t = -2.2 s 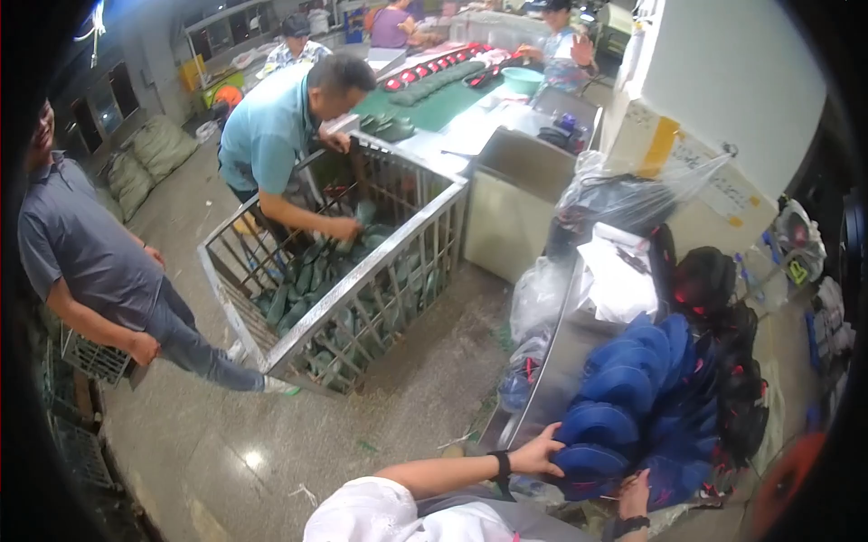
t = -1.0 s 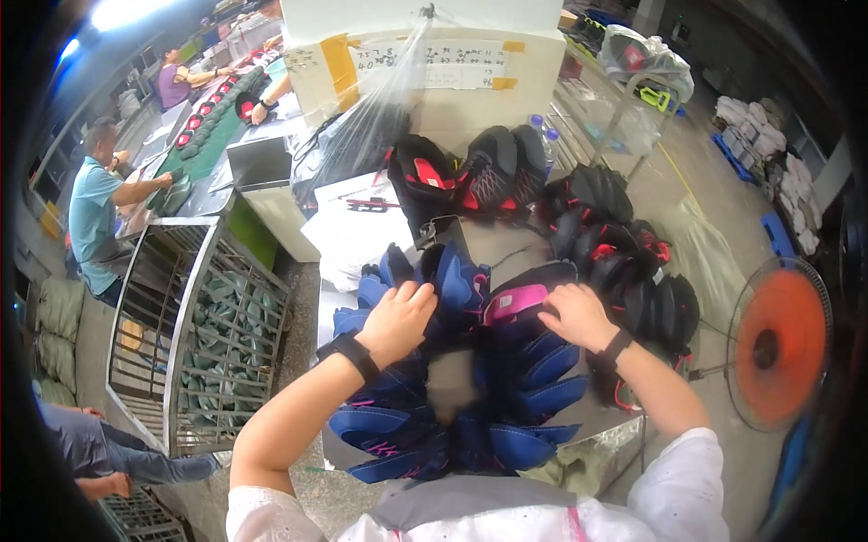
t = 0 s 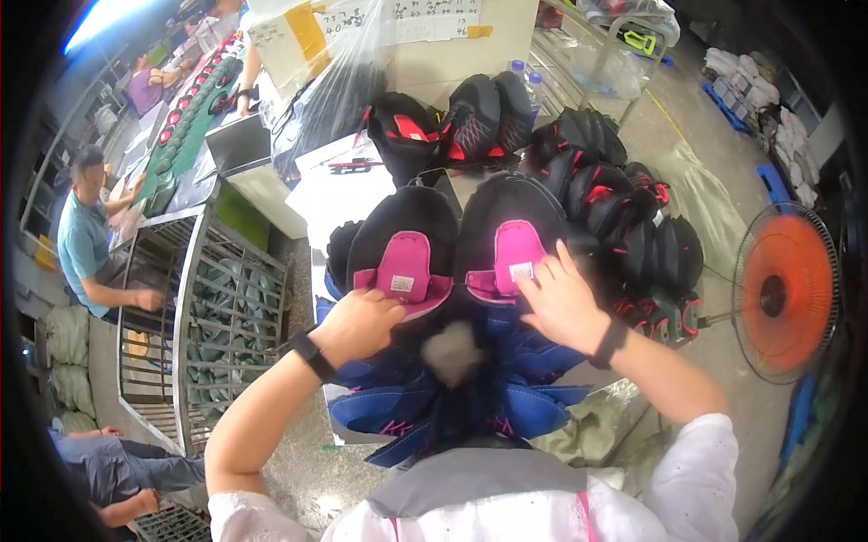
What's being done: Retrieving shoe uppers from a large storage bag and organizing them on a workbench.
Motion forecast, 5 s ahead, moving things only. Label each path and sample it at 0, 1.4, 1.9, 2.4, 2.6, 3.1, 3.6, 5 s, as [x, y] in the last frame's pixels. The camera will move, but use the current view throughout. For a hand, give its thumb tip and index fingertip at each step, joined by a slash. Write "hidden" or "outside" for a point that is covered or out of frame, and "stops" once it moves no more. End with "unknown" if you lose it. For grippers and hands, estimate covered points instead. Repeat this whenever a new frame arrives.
stack of blue shoe uppers with pink lining: [391, 332] [402, 337] [398, 314] [390, 337] [383, 328] [392, 321] [384, 334] [377, 316]
stack of blue shoe uppers with pink lining: [522, 332] [515, 314] [504, 314] [524, 321] [538, 315] [539, 310] [545, 296] [545, 296]
left hand: [389, 332]/[393, 317] [446, 312]/[439, 297] [459, 301]/[454, 291] [401, 301]/[401, 300] [382, 262]/[385, 270] [403, 245]/[395, 255] [398, 252]/[410, 238] [486, 403]/[473, 392]
right hand: [527, 307]/[519, 277] [453, 304]/[463, 304] [469, 307]/[464, 285] [571, 215]/[571, 237] [594, 186]/[589, 197] [552, 193]/[551, 192] [397, 283]/[393, 271] [556, 386]/[528, 374]

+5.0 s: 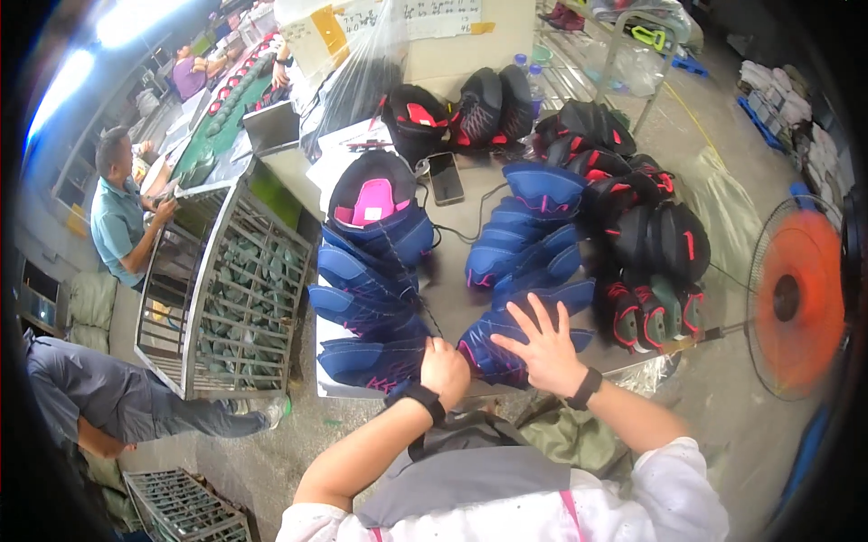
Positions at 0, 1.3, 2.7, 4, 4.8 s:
stack of blue shoe uppers with pink lining: [373, 278] [279, 309] outside [98, 375] [104, 277]
black cord: [431, 320] [259, 309] [179, 535] [93, 398] [92, 279]
left hand: [463, 371]/[453, 359] [245, 274]/[250, 263] outside [98, 411]/[100, 411] [91, 276]/[92, 277]
right hand: [531, 358]/[501, 339] [474, 359]/[463, 335] outside [102, 338]/[104, 342] [108, 260]/[112, 264]

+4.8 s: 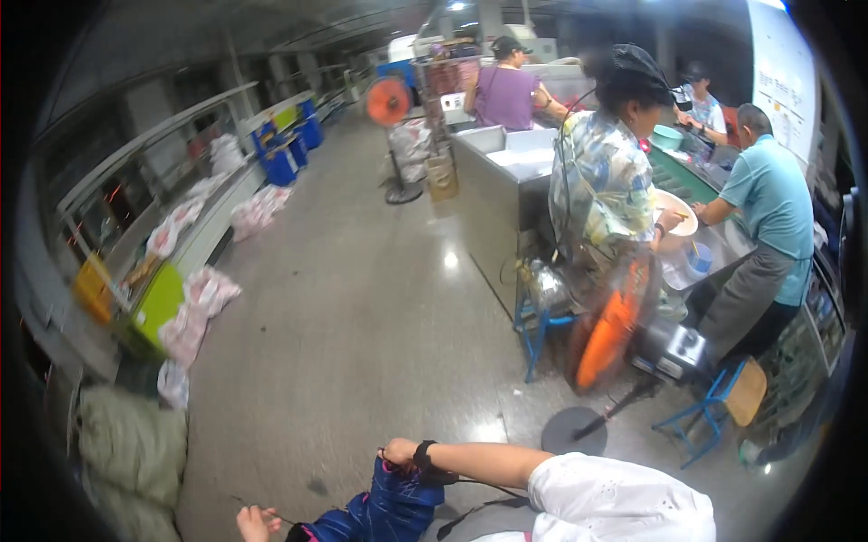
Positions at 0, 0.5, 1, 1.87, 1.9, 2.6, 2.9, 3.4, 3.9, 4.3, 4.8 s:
stack of blue shoe uppers with pink lining: [380, 512] [427, 134] [531, 160] stops
black cord: [282, 519] hidden hidden outside outside hidden hidden hidden hidden hidden hidden
left hand: [257, 504]/[261, 507] [369, 118]/[376, 124] [474, 160]/[476, 150] [396, 534]/[413, 536] outside unknown
right hand: [380, 450]/[397, 460] [472, 134]/[465, 144] [524, 184]/[526, 186] outside outside unknown

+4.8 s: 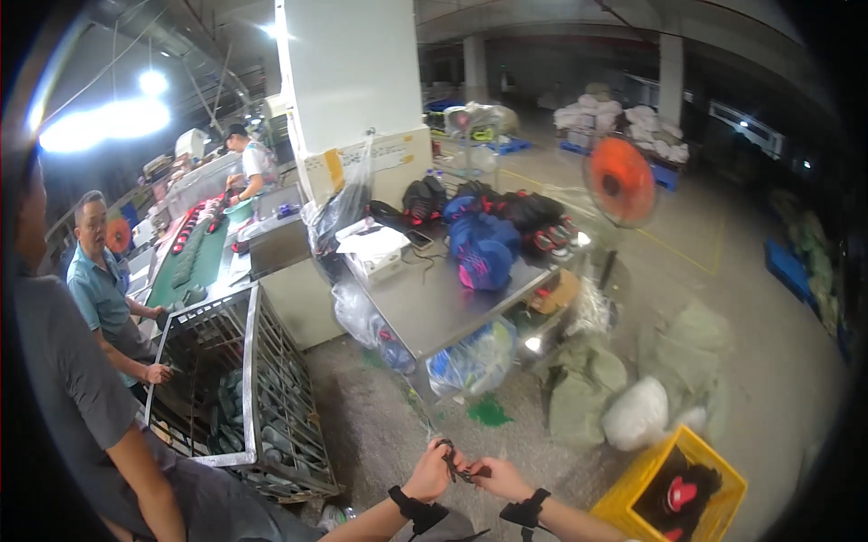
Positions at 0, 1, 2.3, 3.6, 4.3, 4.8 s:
stack of blue shoe uppers with pink lining: [480, 244] [490, 252] [278, 279] [286, 220] stops
left hand: [448, 447]/[453, 455] [475, 236]/[465, 228] [269, 301]/[260, 296] [271, 220]/[276, 230] [267, 210]/[267, 216] [269, 269]/[267, 273]
right hand: [474, 477]/[472, 472] [506, 288]/[517, 272] unknown

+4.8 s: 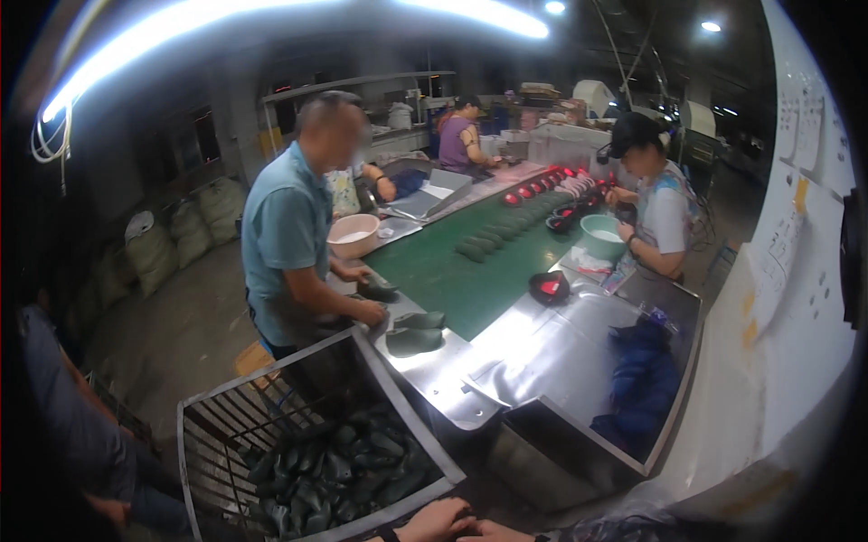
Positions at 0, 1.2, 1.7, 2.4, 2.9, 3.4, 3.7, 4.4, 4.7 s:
black cord: hidden outside [392, 528] [320, 466] [359, 473] [394, 467] [407, 481] outside outside
left hand: [475, 517]/[472, 510] outside [384, 512]/[396, 512] [312, 465]/[315, 445] [342, 473]/[350, 451] [335, 481]/[340, 482] [336, 478]/[342, 483] outside outside

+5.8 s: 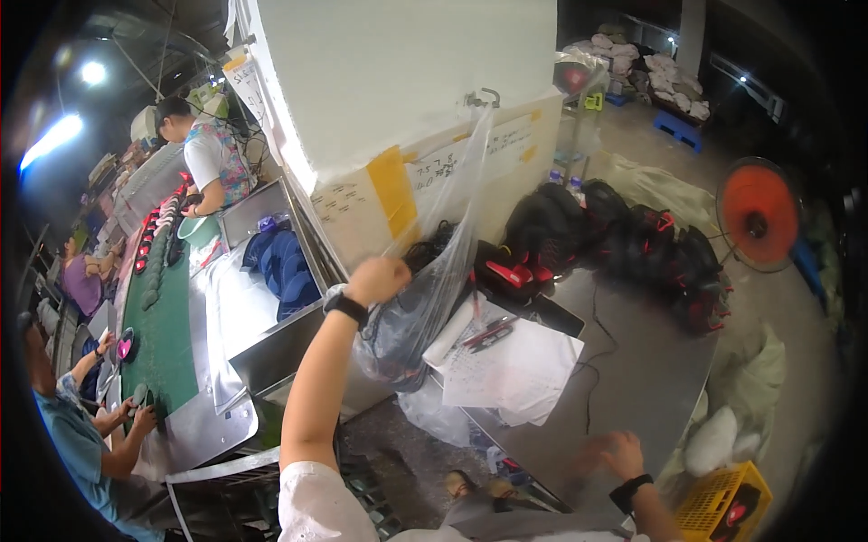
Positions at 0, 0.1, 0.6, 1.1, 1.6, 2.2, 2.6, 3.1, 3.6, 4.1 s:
left hand: [409, 276]/[402, 275] [416, 310]/[408, 299] [423, 290]/[418, 272] [578, 445]/[587, 417] [590, 525]/[607, 477] outside outside outside [685, 526]/[679, 530] outside
right hand: [599, 456]/[608, 435] [598, 469]/[618, 439] [590, 474]/[617, 437] [609, 478]/[616, 443] [629, 461]/[643, 417] [641, 449]/[645, 414] unknown

